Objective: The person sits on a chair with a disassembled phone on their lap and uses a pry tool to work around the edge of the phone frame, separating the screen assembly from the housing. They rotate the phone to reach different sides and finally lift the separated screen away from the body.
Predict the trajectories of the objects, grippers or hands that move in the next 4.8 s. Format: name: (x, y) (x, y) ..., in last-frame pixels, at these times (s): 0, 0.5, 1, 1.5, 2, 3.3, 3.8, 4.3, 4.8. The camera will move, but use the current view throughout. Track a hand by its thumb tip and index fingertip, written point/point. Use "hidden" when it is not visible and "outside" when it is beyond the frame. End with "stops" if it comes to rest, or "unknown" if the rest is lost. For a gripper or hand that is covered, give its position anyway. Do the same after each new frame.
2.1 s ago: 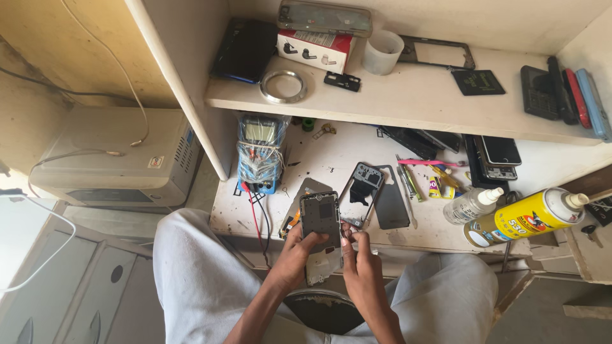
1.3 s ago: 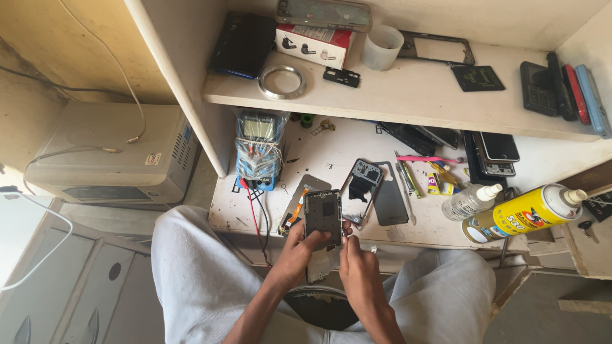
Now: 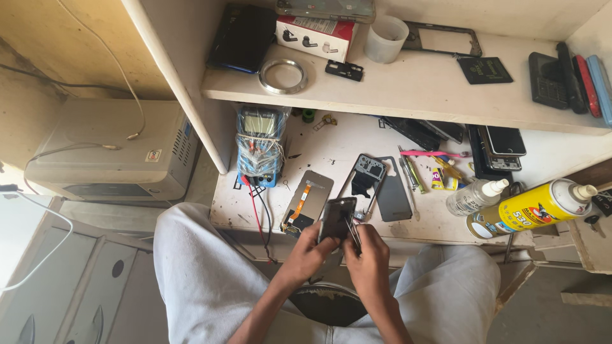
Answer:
thin metal tweezers (pry tool): (356, 239) (366, 241) (388, 245) (373, 232) (365, 232) (366, 231) (387, 241) (382, 223) (378, 223)
left hand: (336, 242)/(341, 236) (339, 240)/(341, 225) (338, 235)/(345, 223) (338, 236)/(343, 228) (340, 239)/(343, 229) (342, 247)/(346, 224) (340, 238)/(344, 224) (340, 241)/(348, 228) (344, 247)/(351, 238)
right hand: (348, 238)/(354, 225) (357, 235)/(363, 237) (381, 221)/(380, 225) (355, 224)/(359, 219) (355, 225)/(361, 227) (358, 229)/(366, 229) (382, 224)/(383, 223) (371, 220)/(367, 217) (364, 219)/(363, 220)

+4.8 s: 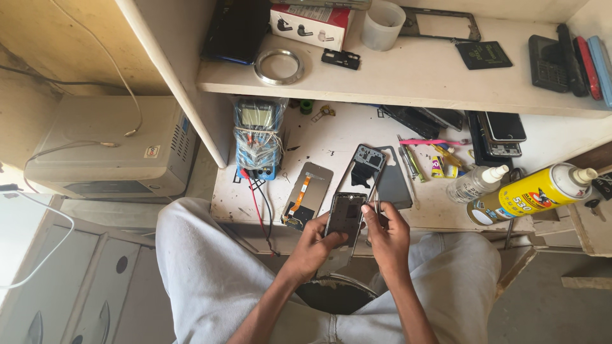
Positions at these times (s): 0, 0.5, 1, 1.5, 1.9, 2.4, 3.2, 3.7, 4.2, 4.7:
phone mid-frame with black and silver plate: (340, 232) (343, 233) (333, 227) (328, 223) (327, 221) (322, 217) (327, 220) (325, 221) (328, 226) (325, 222)
thin metal tweezers (pry tool): (379, 213) (381, 221) (412, 216) (403, 215) (371, 219) (359, 235) (358, 232) (364, 232) (356, 241) (361, 236)
left hand: (345, 238)/(353, 228) (347, 239)/(355, 224) (335, 230)/(332, 211) (331, 224)/(339, 208) (327, 226)/(338, 204) (325, 218)/(332, 197) (330, 224)/(335, 209) (330, 217)/(324, 187) (341, 220)/(344, 216) (331, 213)/(296, 167)
right hand: (365, 209)/(364, 210) (370, 212)/(375, 217) (401, 211)/(399, 214) (395, 210)/(393, 212) (372, 219)/(372, 203) (349, 232)/(353, 221) (351, 228)/(353, 218) (358, 224)/(361, 215) (344, 233)/(348, 223) (351, 229)/(355, 225)

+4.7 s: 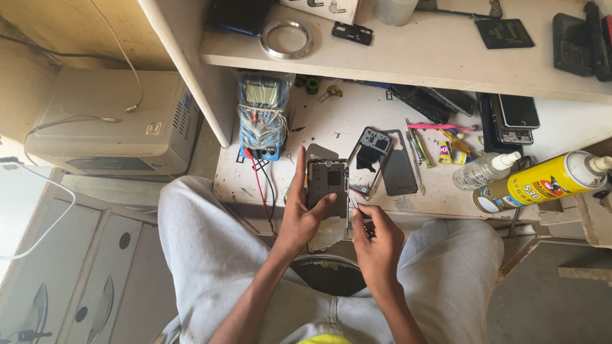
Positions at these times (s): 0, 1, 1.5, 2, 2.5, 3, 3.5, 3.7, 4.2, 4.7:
phone mid-frame with black and silver plate: (327, 204) (333, 209) (336, 213) (339, 216) (340, 219) (335, 220) (336, 224) (335, 224) (336, 226) (339, 226)
thin metal tweezers (pry tool): (363, 220) (368, 217) (381, 207) (377, 206) (378, 212) (384, 211) (389, 209) (387, 209) (378, 213) (378, 212)
left hand: (334, 196)/(300, 149) (342, 202)/(316, 157) (345, 210)/(332, 164) (347, 210)/(333, 163) (349, 217)/(339, 169) (346, 217)/(340, 171) (346, 226)/(346, 177) (345, 227)/(346, 178) (346, 228)/(350, 181) (347, 229)/(353, 183)
right hand: (354, 212)/(358, 209) (360, 208)/(361, 208) (375, 202)/(374, 204) (364, 202)/(363, 203) (367, 204)/(373, 210) (372, 202)/(378, 212) (374, 200)/(375, 203) (372, 200)/(375, 202) (370, 207)/(373, 200) (372, 209)/(378, 204)

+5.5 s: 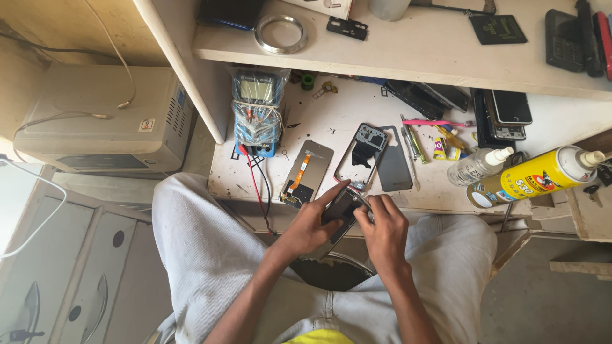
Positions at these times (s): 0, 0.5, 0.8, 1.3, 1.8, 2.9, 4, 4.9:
phone mid-frame with black and silver plate: (334, 223) (332, 220) (324, 205) (325, 207) (326, 208) (329, 208) stops
thin metal tweezers (pry tool): (366, 207) (372, 204) (362, 210) (360, 209) (357, 214) stops
left hand: (339, 225)/(347, 179) (338, 219)/(341, 174) (329, 198)/(318, 161) (330, 203)/(321, 163) (331, 205)/(322, 168) (335, 206)/(326, 169) stops
right hand: (361, 208)/(367, 202) (366, 201)/(369, 196) (356, 210)/(356, 205) (351, 208)/(355, 185) (347, 211)/(353, 186) (350, 214)/(355, 186) (353, 211)/(355, 190) (350, 214)/(354, 192)

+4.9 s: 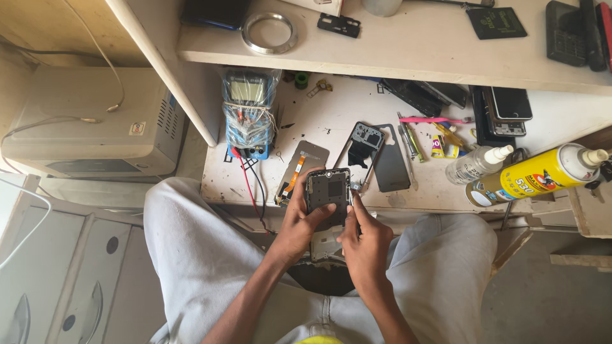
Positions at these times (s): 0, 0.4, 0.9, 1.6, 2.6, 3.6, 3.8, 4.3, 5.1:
phone mid-frame with black and silver plate: (327, 212) (330, 214) (331, 218) (333, 214) (332, 218) (336, 217) (336, 217) (332, 218) (331, 226)
thin metal tweezers (pry tool): (356, 218) (355, 218) (358, 218) (375, 207) (379, 202) (367, 207) (365, 207) (389, 200) (384, 200)
left hand: (334, 209)/(322, 171) (337, 212)/(325, 173) (339, 215)/(331, 177) (339, 209)/(329, 170) (341, 215)/(336, 178) (340, 222)/(347, 184) (339, 223)/(346, 185) (339, 214)/(334, 177) (340, 224)/(343, 190)
right hand: (347, 214)/(352, 192) (350, 214)/(354, 192) (351, 214)/(354, 197) (361, 200)/(367, 194) (364, 204)/(367, 201) (358, 205)/(365, 203) (359, 206)/(367, 205) (381, 201)/(376, 209) (368, 198)/(368, 198)

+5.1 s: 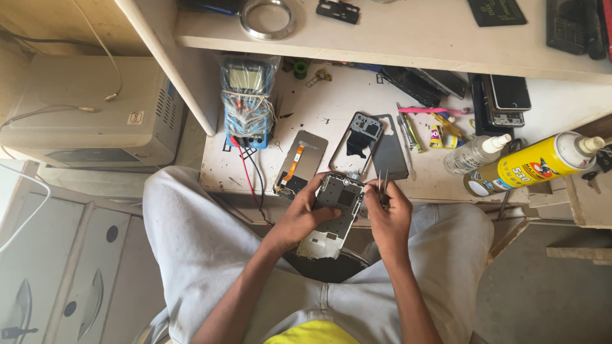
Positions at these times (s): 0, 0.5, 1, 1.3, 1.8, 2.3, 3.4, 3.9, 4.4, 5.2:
phone mid-frame with black and silver plate: (330, 216) (326, 218) (328, 180) (336, 187) (306, 187) (286, 173) (294, 180) (294, 183) (302, 187) (300, 186)
thin metal tweezers (pry tool): (382, 190) (379, 197) (374, 208) (365, 214) (361, 212) (356, 219) (346, 223) (342, 221) stops
left hand: (339, 214)/(342, 180) (334, 217)/(341, 176) (298, 179)/(329, 169) (341, 213)/(344, 187) (338, 195)/(347, 202) (308, 173)/(333, 172) (318, 181)/(341, 175) (320, 183)/(345, 181) (326, 185)/(347, 198) (322, 185)/(348, 194)
right hand: (367, 188)/(366, 189) (361, 188)/(365, 193) (378, 188)/(378, 192) (376, 194)/(375, 201) (361, 192)/(357, 195) (353, 198)/(342, 195) (351, 197)/(339, 205) (349, 197)/(337, 204) stops

